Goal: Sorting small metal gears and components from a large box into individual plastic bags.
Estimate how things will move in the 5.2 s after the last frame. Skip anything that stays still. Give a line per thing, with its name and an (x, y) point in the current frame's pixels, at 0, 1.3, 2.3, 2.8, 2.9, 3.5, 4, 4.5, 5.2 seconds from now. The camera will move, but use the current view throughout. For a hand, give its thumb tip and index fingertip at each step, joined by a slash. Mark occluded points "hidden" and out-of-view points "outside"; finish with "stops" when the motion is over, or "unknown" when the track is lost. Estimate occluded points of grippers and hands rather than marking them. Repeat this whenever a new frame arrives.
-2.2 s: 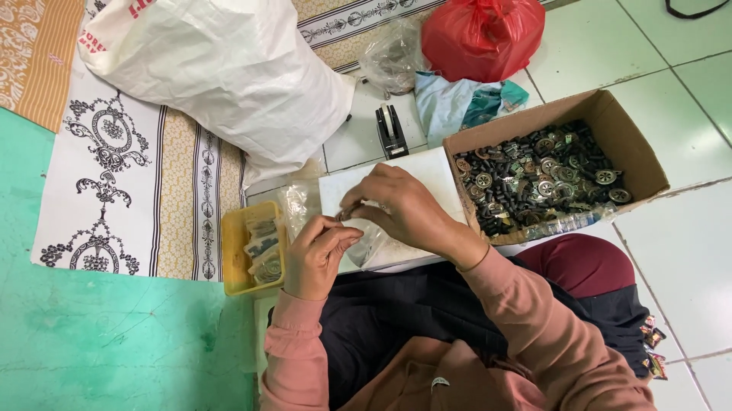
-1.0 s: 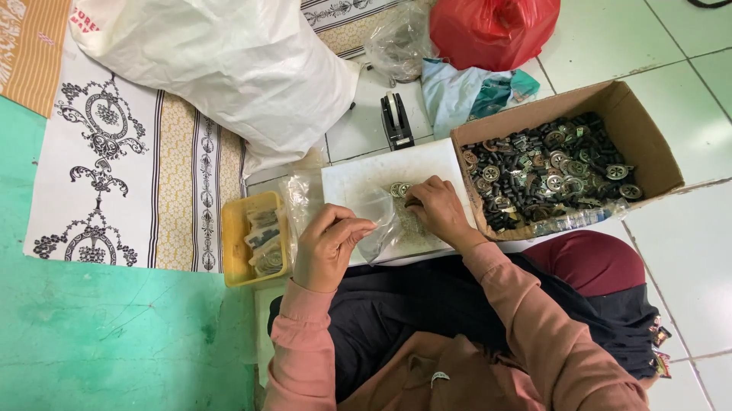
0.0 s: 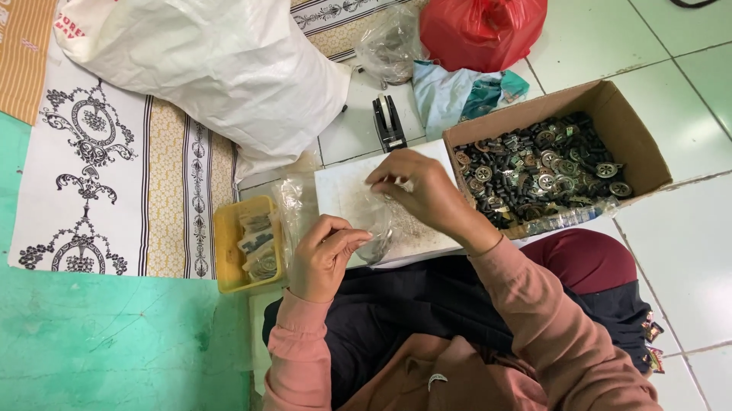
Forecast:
clear plastic bag for metal wheels: (373, 232) (372, 236) (360, 232) (374, 238) (380, 243) (383, 252) (425, 220) (413, 206) (404, 189)
left hand: (363, 231)/(370, 233) (363, 232)/(372, 235) (349, 233)/(356, 233) (365, 232)/(372, 236) (376, 233)/(384, 235) (360, 239)/(351, 221) (432, 260)/(426, 234) (403, 245)/(384, 217) (441, 267)/(427, 219)
right hand: (372, 188)/(368, 183) (369, 197)/(377, 174) (398, 205)/(395, 207) (405, 186)/(409, 175) (388, 198)/(402, 172) (388, 250)/(392, 243) (429, 163)/(435, 153) (435, 154)/(437, 147) (402, 236)/(383, 209)

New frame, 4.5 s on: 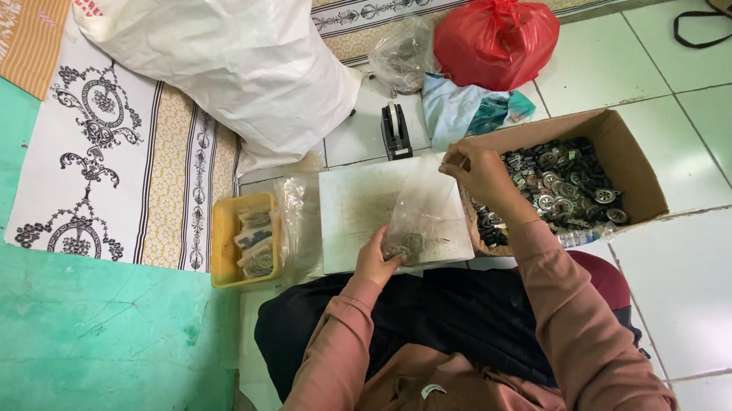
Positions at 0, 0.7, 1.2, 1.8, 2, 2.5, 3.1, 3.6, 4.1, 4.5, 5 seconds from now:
clear plastic bag for metal wheels: (416, 217) (409, 199) (413, 217) (410, 219) (408, 220) (408, 219) (412, 220) (408, 218) stops
left hand: (403, 255)/(386, 226) (439, 280)/(429, 231) (426, 235)/(421, 221) (401, 207)/(396, 184) (395, 204)/(385, 180) (375, 193)/(380, 178) (391, 196)/(383, 180) (395, 209)/(387, 185) (393, 208)/(388, 200) (392, 211)/(390, 197) (392, 213)/(389, 194)
right hand: (444, 168)/(446, 162) (404, 246)/(387, 218) (399, 199)/(393, 195) (412, 166)/(420, 161) (412, 179)/(418, 170) (425, 197)/(413, 193) (430, 194)/(418, 195) (441, 182)/(421, 176) (418, 197)/(417, 184) (416, 200)/(416, 188) (418, 200)/(418, 194)

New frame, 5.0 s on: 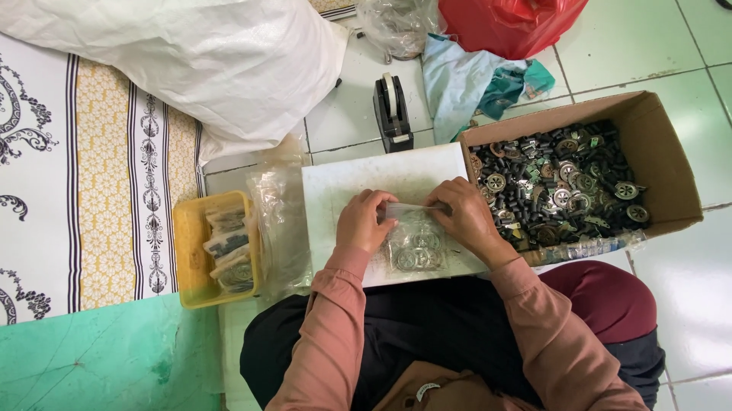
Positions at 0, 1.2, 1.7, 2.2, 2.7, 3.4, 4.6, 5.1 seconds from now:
strip of clear tape: hidden hidden hidden hidden hidden hidden (401, 140) (408, 209)
left hand: (396, 224)/(392, 202) (387, 219)/(391, 215) (403, 224)/(397, 220) (392, 211)/(393, 207) (399, 219)/(401, 213) (399, 217)/(397, 208) (396, 219)/(394, 211) (396, 216)/(394, 204)
right hand: (427, 212)/(428, 206) (432, 213)/(430, 213) (428, 228)/(430, 218) (428, 210)/(428, 203) (428, 223)/(427, 219) (396, 133)/(403, 135) (407, 150)/(419, 131) (423, 213)/(421, 209)

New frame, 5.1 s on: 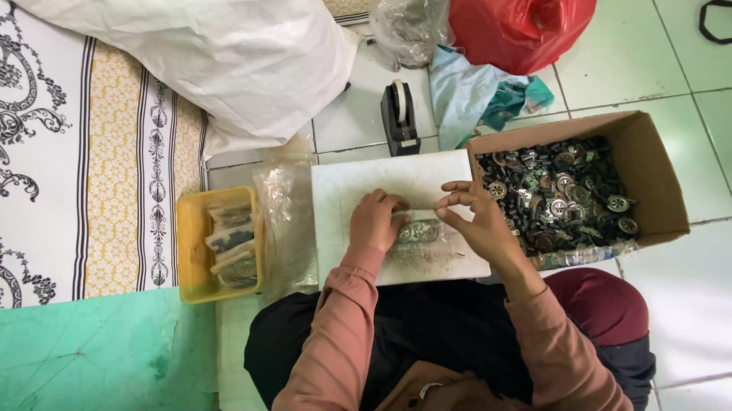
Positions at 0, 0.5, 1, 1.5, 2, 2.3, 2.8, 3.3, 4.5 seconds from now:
clear plastic bag for metal wheels: (420, 229) (418, 229) (419, 228) (415, 229) (424, 243) (425, 255) (403, 266) (269, 271) (226, 240)
left hand: (405, 218)/(404, 205) (407, 220)/(406, 211) (406, 215)/(405, 210) (405, 217)/(402, 208) (419, 238)/(416, 224) (440, 285)/(422, 243) (417, 255)/(377, 243) (271, 276)/(240, 247) (235, 233)/(201, 218)
right hand: (439, 214)/(436, 210) (430, 220)/(430, 217) (425, 221)/(428, 205) (419, 216)/(426, 204) (429, 236)/(436, 231) (437, 243)/(431, 239) (433, 276)/(433, 259) (303, 280)/(298, 230) (355, 286)/(346, 271)

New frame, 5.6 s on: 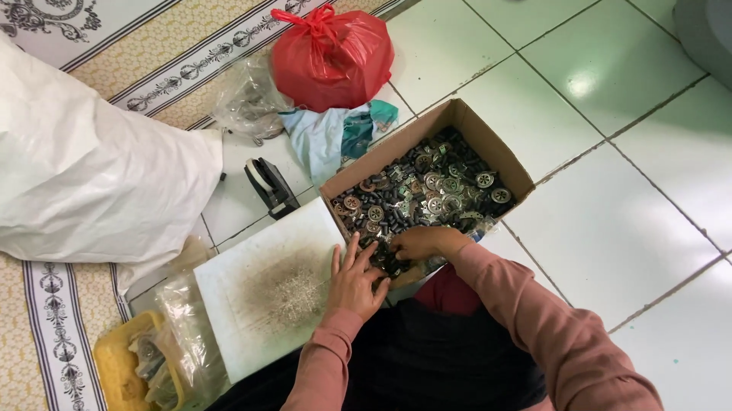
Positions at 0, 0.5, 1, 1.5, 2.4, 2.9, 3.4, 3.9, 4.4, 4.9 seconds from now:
thin metal pin: hidden hidden hidden hidden hidden hidden hidden hidden (372, 213) (359, 249)
left hand: (391, 277)/(383, 279) (385, 278)/(376, 278) (383, 275)/(381, 277) (383, 274)/(380, 277) (379, 277)/(375, 277) (378, 275)/(376, 277) (376, 275)/(372, 278) (375, 274)/(372, 276) (377, 265)/(373, 251) (369, 258)/(365, 260)
right hand: (397, 258)/(393, 253) (384, 263)/(357, 239) (447, 188)/(451, 158) (398, 203)/(391, 194) (387, 224)/(384, 221) (411, 195)/(405, 174) (390, 211)/(378, 202) (396, 202)/(387, 198) (380, 217)/(373, 216) (368, 246)/(359, 245)

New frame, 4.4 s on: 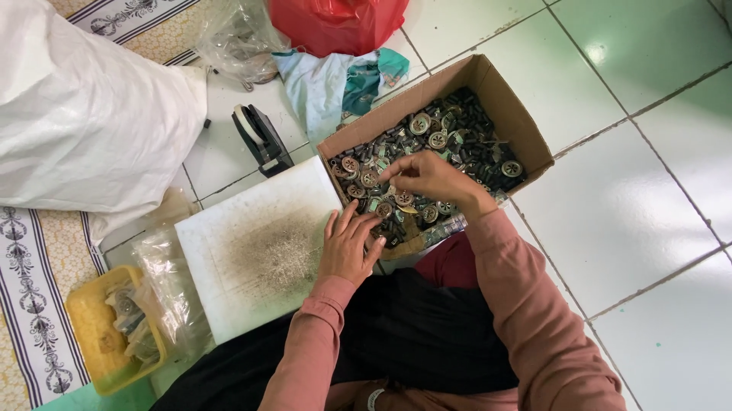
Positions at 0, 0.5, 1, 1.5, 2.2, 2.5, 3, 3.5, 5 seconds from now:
thin metal pin: (385, 180) (367, 218) hidden hidden hidden hidden hidden hidden hidden
thin metal pin: hidden hidden hidden hidden (402, 146) (392, 170) (373, 224) (374, 226) hidden
left hand: (385, 237)/(381, 221) (376, 229)/(371, 230) (375, 226)/(370, 235) (380, 228)/(376, 236) (378, 228)/(375, 234) (378, 227)/(376, 234) (378, 226)/(376, 227) stops
right hand: (394, 185)/(386, 183) (379, 217)/(369, 215) (409, 160)/(404, 154) (411, 192)/(414, 175) (409, 144)/(404, 144) (393, 171)/(394, 163) (374, 228)/(378, 221) (375, 233)/(381, 223) (412, 166)/(397, 162)

